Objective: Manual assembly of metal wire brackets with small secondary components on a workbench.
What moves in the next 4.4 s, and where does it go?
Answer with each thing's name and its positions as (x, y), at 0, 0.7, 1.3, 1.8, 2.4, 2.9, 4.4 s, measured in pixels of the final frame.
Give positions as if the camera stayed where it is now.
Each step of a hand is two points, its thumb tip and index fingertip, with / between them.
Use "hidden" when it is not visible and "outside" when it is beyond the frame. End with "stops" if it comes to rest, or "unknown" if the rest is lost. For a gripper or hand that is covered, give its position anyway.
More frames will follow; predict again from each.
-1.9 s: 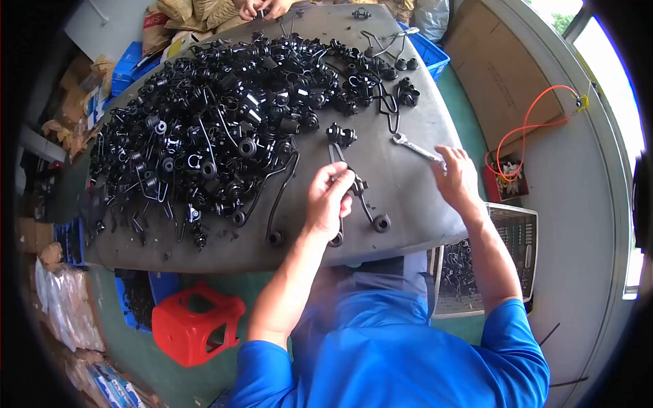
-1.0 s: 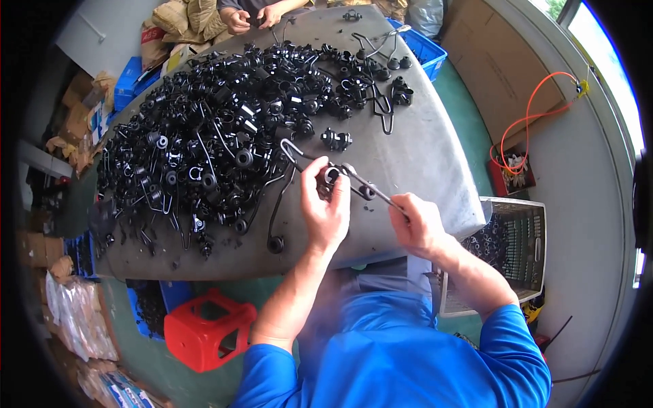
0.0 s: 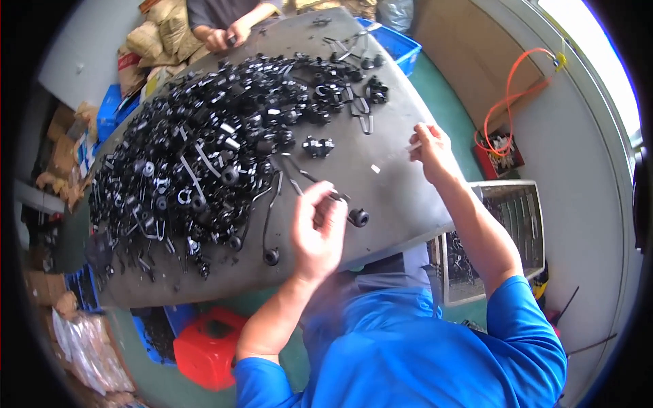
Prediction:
silver open-end wrench: (396, 160) (378, 141) stops
black wire bracket with fitted clamp: (324, 199) (523, 188) hidden hidden hidden hidden hidden
black metal clamp: (317, 147) (317, 147) (317, 154) (327, 168) (320, 189) stops
black V-shaped wire bracket: (361, 111) (361, 111) (361, 111) (361, 111) (361, 111) (356, 90) (371, 148)
left hand: (341, 206)/(332, 187) (309, 159)/(305, 129) (304, 168)/(309, 155) (323, 168)/(314, 151) (327, 203)/(318, 186) (329, 200)/(315, 183) (330, 199)/(311, 183)
right hand: (418, 124)/(413, 130) (515, 194)/(511, 196) (534, 209)/(528, 212) (539, 163)/(535, 158) (371, 123)/(369, 103) (364, 117)/(366, 101) (344, 96)/(357, 106)

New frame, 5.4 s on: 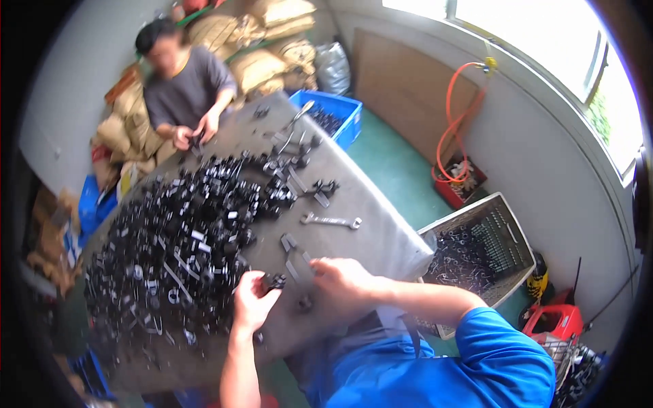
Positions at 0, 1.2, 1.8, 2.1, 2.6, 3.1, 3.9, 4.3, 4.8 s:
black metal clamp: (273, 283) (311, 256) (310, 257) (311, 257) (311, 258) (312, 256) (314, 253) (305, 274) (298, 260)
black V-shaped wire bracket: (297, 269) (269, 270) stops
left hand: (279, 291)/(268, 279) (306, 255)/(302, 245) (298, 254)/(292, 245) (298, 254)/(292, 244) (300, 254)/(294, 244) (306, 258)/(297, 245) (285, 279)/(280, 267) (303, 283)/(291, 261) (289, 266)/(288, 260)
right hand: (318, 280)/(314, 266) (325, 256)/(324, 259) (321, 257)/(315, 257) (320, 254)/(317, 255) (321, 253)/(319, 248) (321, 270)/(311, 249) (316, 265)/(311, 248) (309, 279)/(301, 261) (292, 278)/(288, 261)

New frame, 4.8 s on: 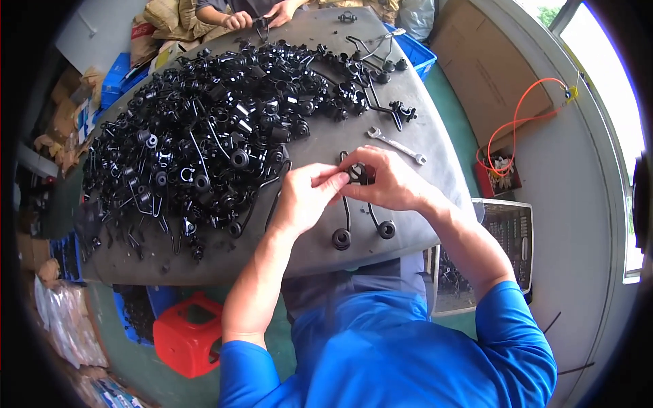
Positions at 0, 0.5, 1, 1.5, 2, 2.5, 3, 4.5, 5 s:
black metal clamp: (358, 173) (347, 195) (353, 186) (356, 190) (356, 189) (348, 191) (354, 191) (358, 199) (357, 198)
left hand: (345, 176)/(343, 170) (338, 204)/(336, 188) (348, 186)/(342, 172) (343, 187)/(344, 172) (356, 190)/(346, 174) (360, 190)/(348, 177) (343, 169)/(354, 174) (335, 171)/(357, 181) (337, 205)/(336, 191)
right hand: (346, 191)/(347, 170) (352, 208)/(348, 189) (398, 170)/(400, 159) (371, 185)/(372, 185) (373, 191)/(373, 186) (377, 201)/(373, 189) (384, 187)/(384, 180) (378, 207)/(374, 195) (378, 203)/(373, 197)

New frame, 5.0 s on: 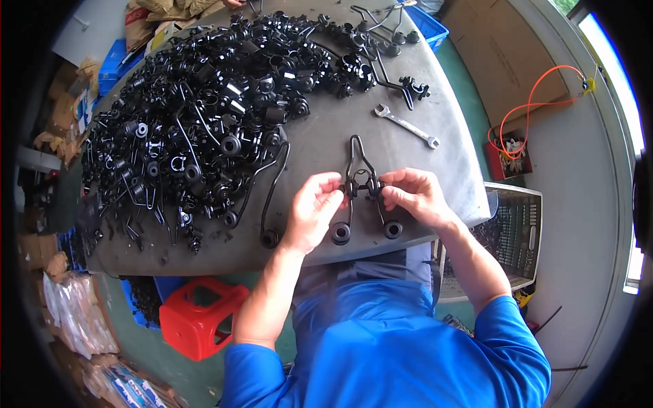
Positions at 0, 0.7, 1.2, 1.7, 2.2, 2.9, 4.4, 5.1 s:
silver open-end wrench: (407, 126) (407, 126) (407, 126) (407, 126) (406, 125) (369, 164) (397, 186) (381, 167)
black metal clamp: (362, 184) (365, 182) (363, 181) (358, 181) (349, 174) (344, 163) (386, 235) (307, 206)
black V-shaped wire bracket: (362, 188) (365, 186) (366, 188) (360, 186) (351, 180) (341, 160) (381, 227) (309, 197)
left hand: (339, 191)/(339, 176) (360, 206)/(341, 182) (354, 200)/(343, 182) (351, 200)/(338, 181) (342, 192)/(325, 174) (323, 143)/(334, 150) (392, 242)/(392, 222) (297, 223)/(303, 188)
right hand: (385, 190)/(380, 183) (387, 189)/(383, 182) (390, 171)/(390, 197) (384, 171)/(386, 191) (426, 151)/(425, 136) (388, 187)/(384, 182) (387, 131)/(387, 138) (393, 184)/(389, 175)

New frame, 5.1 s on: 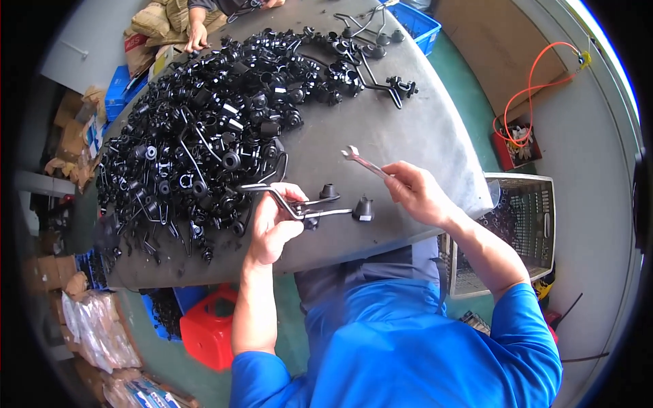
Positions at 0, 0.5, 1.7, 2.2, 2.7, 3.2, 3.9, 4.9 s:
silver open-end wrench: (373, 168) (334, 177) (381, 142) stops
black V-shaped wire bracket: (304, 204) (298, 211) (530, 223) (476, 245) hidden hidden hidden hidden
black V-shaped wire bracket: (375, 83) (375, 83) (375, 83) (375, 83) (375, 83) (359, 57) outside (329, 152)
black V-shaped wire bracket: hidden hidden hidden hidden hidden hidden (297, 35) (313, 154)
left hand: (294, 228)/(298, 196) (292, 228)/(288, 201) outside/(563, 385) (446, 253)/(465, 247) (324, 202)/(324, 192) (333, 198)/(333, 190) (330, 194)/(330, 187) (342, 193)/(326, 179)
right hand: (386, 183)/(383, 175) (364, 197)/(363, 184) (539, 209)/(534, 213) (486, 243)/(481, 246) (501, 126)/(505, 113) (390, 75)/(382, 62) outside (343, 105)/(348, 104)

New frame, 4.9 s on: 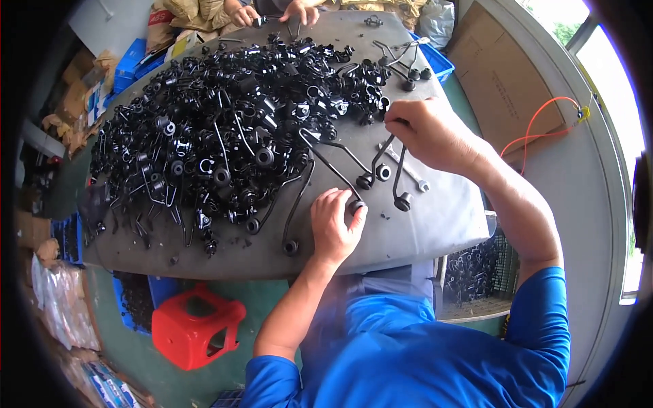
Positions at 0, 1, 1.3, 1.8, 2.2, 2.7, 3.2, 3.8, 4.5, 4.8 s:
silver open-end wrench: (403, 166) (403, 166) (403, 166) (403, 166) (428, 156) stops
black V-shaped wire bracket: (391, 163) (407, 180) stops
black V-shaped wire bracket: (339, 166) (283, 143) stops
black metal clamp: hidden (424, 120) (421, 131) (404, 187) (415, 186) (399, 188) (402, 187) (406, 185) (393, 200) (396, 186)
left hand: (362, 207)/(351, 191) (259, 175)/(259, 161) (378, 196)/(364, 169) (412, 199)/(404, 175) (416, 196)/(411, 176) (394, 181)/(388, 168) (394, 180)/(388, 168) (404, 182)/(395, 160) (380, 210)/(375, 185) (383, 181)/(379, 173)
right hand: (394, 127)/(396, 127) (422, 130)/(425, 114) (423, 146)/(427, 142) (415, 182)/(414, 179) (427, 171)/(426, 182) (415, 182)/(411, 184) (420, 179)/(414, 179) (410, 200)/(412, 173) (400, 212)/(392, 189) (381, 202)/(385, 168)

